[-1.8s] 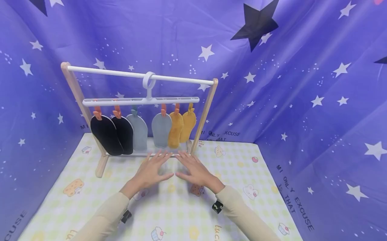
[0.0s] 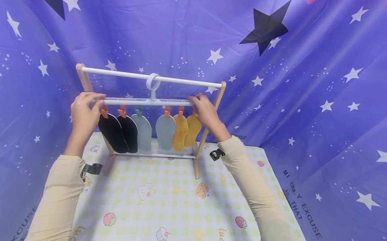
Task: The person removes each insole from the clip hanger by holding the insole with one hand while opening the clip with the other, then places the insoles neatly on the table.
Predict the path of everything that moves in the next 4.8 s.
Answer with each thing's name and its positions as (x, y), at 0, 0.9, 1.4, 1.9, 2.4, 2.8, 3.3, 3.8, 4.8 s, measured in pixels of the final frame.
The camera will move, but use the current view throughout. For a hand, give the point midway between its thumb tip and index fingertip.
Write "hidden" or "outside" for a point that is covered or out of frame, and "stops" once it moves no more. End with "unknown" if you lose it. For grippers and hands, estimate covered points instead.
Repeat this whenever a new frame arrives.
yellow insole: (193, 131) (193, 131) (193, 131) (192, 135) (194, 141) (196, 143) stops
left hand: (107, 97) (110, 93) (167, 111) (193, 117) (198, 115) (201, 115) stops
right hand: (197, 102) (197, 103) (203, 113) (201, 127) (204, 135) (206, 136) (208, 137) stops

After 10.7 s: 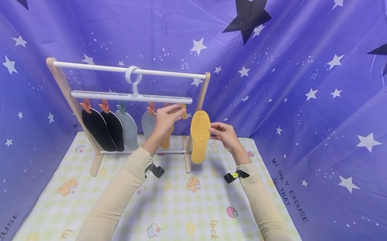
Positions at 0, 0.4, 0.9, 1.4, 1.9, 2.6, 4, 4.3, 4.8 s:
yellow insole: (200, 137) (208, 135) (210, 143) (208, 154) (207, 161) (204, 163) stops
right hand: (214, 128) (222, 127) (223, 135) (221, 144) (218, 150) (216, 153) (215, 157) stops

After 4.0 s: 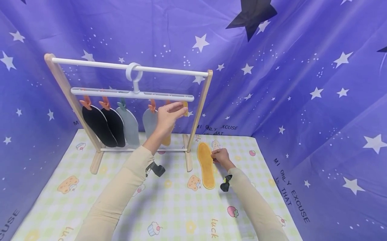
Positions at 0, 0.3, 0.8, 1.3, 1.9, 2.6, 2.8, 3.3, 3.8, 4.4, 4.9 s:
left hand: (190, 105) (190, 106) (190, 105) (191, 106) (190, 106) (173, 102) (169, 104) (170, 104) (172, 101) (175, 100) (176, 102)
right hand: (216, 156) (216, 156) (216, 157) (216, 157) (216, 156) (214, 136) (209, 129) (189, 122) (181, 121) (184, 123) (185, 124)

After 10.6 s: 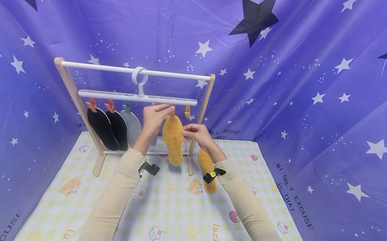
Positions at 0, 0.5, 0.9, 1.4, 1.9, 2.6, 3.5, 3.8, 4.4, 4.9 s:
fuzzy yellow insole: (174, 140) (175, 141) (176, 141) (180, 142) (187, 141) (199, 136) (209, 149) (208, 154) (207, 162) (207, 165)
right hand: (187, 132) (188, 132) (189, 132) (193, 134) (200, 134) (214, 129) (221, 139) (219, 144) (218, 152) (218, 154)

